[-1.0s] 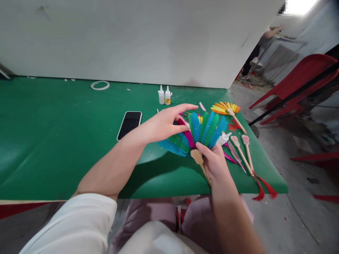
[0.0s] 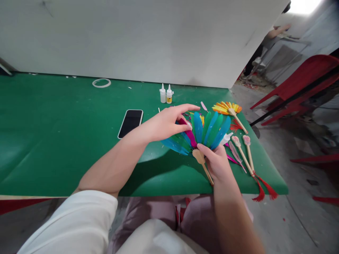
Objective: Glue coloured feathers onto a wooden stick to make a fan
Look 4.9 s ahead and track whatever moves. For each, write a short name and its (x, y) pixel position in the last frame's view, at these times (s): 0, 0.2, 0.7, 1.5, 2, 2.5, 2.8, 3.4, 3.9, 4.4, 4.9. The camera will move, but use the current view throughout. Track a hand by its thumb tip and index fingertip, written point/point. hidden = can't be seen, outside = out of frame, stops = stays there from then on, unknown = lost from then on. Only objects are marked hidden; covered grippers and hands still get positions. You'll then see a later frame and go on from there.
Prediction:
left hand: (191, 128)/(200, 110) (190, 128)/(201, 111) (194, 123)/(203, 111) (191, 126)/(200, 110) (186, 135)/(199, 107) (186, 135)/(200, 110) (192, 133)/(203, 109) (193, 132)/(203, 112) (195, 132)/(206, 111) (193, 135)/(204, 116) (192, 135)/(204, 119)
right hand: (197, 144)/(197, 138) (197, 143)/(198, 137) (196, 144)/(196, 140) (197, 143)/(197, 137) (198, 141)/(197, 136) (198, 142)/(196, 139) (197, 142)/(195, 138) (198, 141)/(196, 137) (197, 143)/(197, 136) (197, 143)/(195, 138) (192, 163)/(192, 159)

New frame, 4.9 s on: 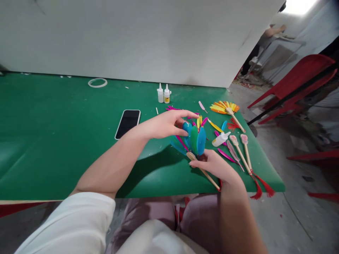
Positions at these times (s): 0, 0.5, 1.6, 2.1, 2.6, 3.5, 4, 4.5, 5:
blue, green and magenta feather fan: (190, 147) (192, 132) (195, 132) (196, 134) (195, 135) (194, 136) (172, 150) (164, 149) (164, 148)
left hand: (189, 135)/(201, 119) (176, 98)/(177, 90) (190, 120)/(192, 103) (189, 128)/(194, 108) (191, 125)/(197, 106) (191, 126)/(197, 108) (159, 129)/(159, 117) (159, 172)/(170, 166) (163, 169)/(169, 166)
right hand: (190, 163)/(190, 159) (194, 148)/(199, 129) (195, 139)/(194, 139) (195, 140)/(195, 139) (194, 141)/(193, 140) (193, 141)/(193, 142) (176, 164)/(180, 149) (178, 153)/(178, 149) (198, 139)/(198, 139)

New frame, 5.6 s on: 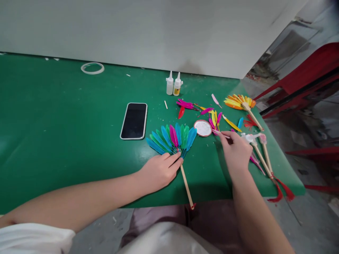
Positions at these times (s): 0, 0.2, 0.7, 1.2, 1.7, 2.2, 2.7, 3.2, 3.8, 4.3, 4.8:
metal tweezers: (222, 134) (222, 136) (226, 138) (231, 139) (217, 161) (194, 144) (192, 146) (192, 146) (192, 147) (200, 143) (192, 145)
left hand: (177, 167)/(182, 160) (181, 164)/(186, 158) (210, 136)/(212, 120) (210, 135)/(212, 121) (198, 161)/(192, 160) (178, 169)/(180, 161) (175, 166)/(180, 161) stops
right hand: (220, 133)/(220, 134) (219, 133)/(221, 136) (221, 136)/(221, 138) (234, 137)/(232, 140) (202, 165)/(201, 159) (182, 149)/(182, 146) (181, 149)/(180, 149) (181, 149)/(180, 150) (181, 150)/(180, 150) (188, 144)/(187, 144) (190, 144)/(183, 144)

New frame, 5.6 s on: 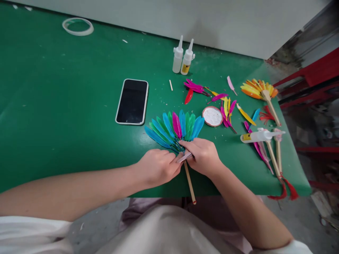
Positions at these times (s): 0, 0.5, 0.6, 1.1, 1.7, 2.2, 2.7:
blue, green and magenta feather fan: (179, 140) (179, 140) (179, 140) (182, 143) (185, 141) (185, 141) (188, 141)
metal tweezers: (185, 157) (185, 157) (186, 156) (190, 163) (183, 167) stops
left hand: (179, 162)/(179, 159) (180, 162)/(182, 157) (180, 162)/(183, 157) (173, 138)/(176, 130) (186, 123)/(191, 105) (187, 116)/(187, 103) (182, 127)/(189, 106)
right hand: (189, 150)/(180, 143) (188, 149)/(180, 143) (188, 149)/(179, 143) (186, 157)/(185, 149) (188, 162)/(181, 153) (187, 161)/(182, 155) (187, 163)/(184, 159)

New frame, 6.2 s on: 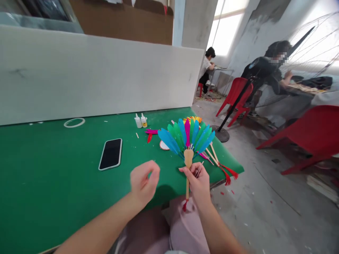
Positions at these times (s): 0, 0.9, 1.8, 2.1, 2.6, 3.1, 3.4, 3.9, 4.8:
blue, green and magenta feather fan: (188, 147) (196, 162) (189, 159) (208, 146) (227, 137) (216, 151) (175, 166) (172, 167) (207, 204)
metal tweezers: (200, 166) (222, 175) (206, 184) (222, 178) (237, 166) (233, 189) (194, 197) (195, 194) hidden
small round white dish with red rim: (165, 145) (165, 145) (165, 145) (165, 145) (168, 144) (165, 146) (144, 152) (140, 152) (141, 152)
right hand: (185, 168)/(191, 174) (204, 173)/(202, 178) (195, 187)/(193, 184) (213, 178)/(210, 176) (230, 163)/(227, 162) (223, 182)/(220, 179) (192, 195)/(187, 186) (191, 193)/(188, 188) (226, 196)/(224, 198)

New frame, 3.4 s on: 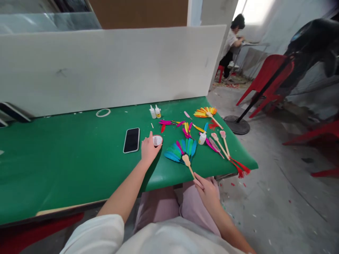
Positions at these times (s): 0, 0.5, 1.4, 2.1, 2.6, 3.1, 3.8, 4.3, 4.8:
blue, green and magenta feather fan: (184, 155) (181, 156) (210, 192) (235, 185) (179, 139) (177, 148) (177, 142) (174, 139) (177, 141)
metal tweezers: (199, 183) (200, 182) hidden (232, 159) (198, 156) (195, 161) hidden hidden hidden
glue bottle with yellow label: (202, 138) (202, 138) (202, 138) (202, 138) (202, 138) (202, 138) (205, 135) (194, 134) (190, 121)
left hand: (161, 143)/(151, 131) (158, 143)/(148, 132) (152, 140)/(150, 134) (152, 141)/(151, 135) (151, 140)/(150, 135) (168, 153)/(171, 149) (183, 152)/(182, 156) (177, 150)/(179, 153) (181, 149)/(179, 141)
right hand: (197, 182)/(194, 174) (196, 180)/(194, 176) (228, 189)/(227, 189) (209, 170)/(211, 174) (194, 155)/(194, 154) (192, 161)/(192, 163) (203, 131)/(204, 134) (191, 126)/(190, 131) (186, 117)/(186, 119)

